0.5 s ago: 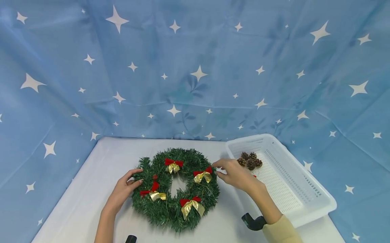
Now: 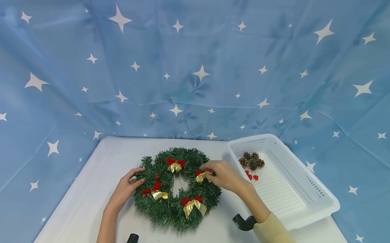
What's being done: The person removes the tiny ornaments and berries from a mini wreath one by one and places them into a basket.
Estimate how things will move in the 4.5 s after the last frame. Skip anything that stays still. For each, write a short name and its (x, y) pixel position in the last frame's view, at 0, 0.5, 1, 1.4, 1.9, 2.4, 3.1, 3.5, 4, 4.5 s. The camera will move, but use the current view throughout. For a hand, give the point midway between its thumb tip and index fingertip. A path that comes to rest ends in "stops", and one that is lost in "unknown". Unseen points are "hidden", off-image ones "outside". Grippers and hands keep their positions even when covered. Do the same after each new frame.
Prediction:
right hand: (204, 174) (190, 176) (176, 177) (165, 177) (158, 178) (157, 175) (157, 177) (160, 180) (159, 179) (162, 175)

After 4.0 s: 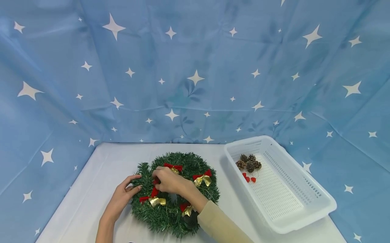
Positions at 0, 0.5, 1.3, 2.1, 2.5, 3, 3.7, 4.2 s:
small red heart ornament: (156, 181) (159, 177) (175, 171) (191, 170) (201, 168) (218, 164) (241, 162) (253, 166)
right hand: (156, 184) (159, 180) (174, 175) (192, 173) (203, 170) (218, 167) (241, 164) (254, 168)

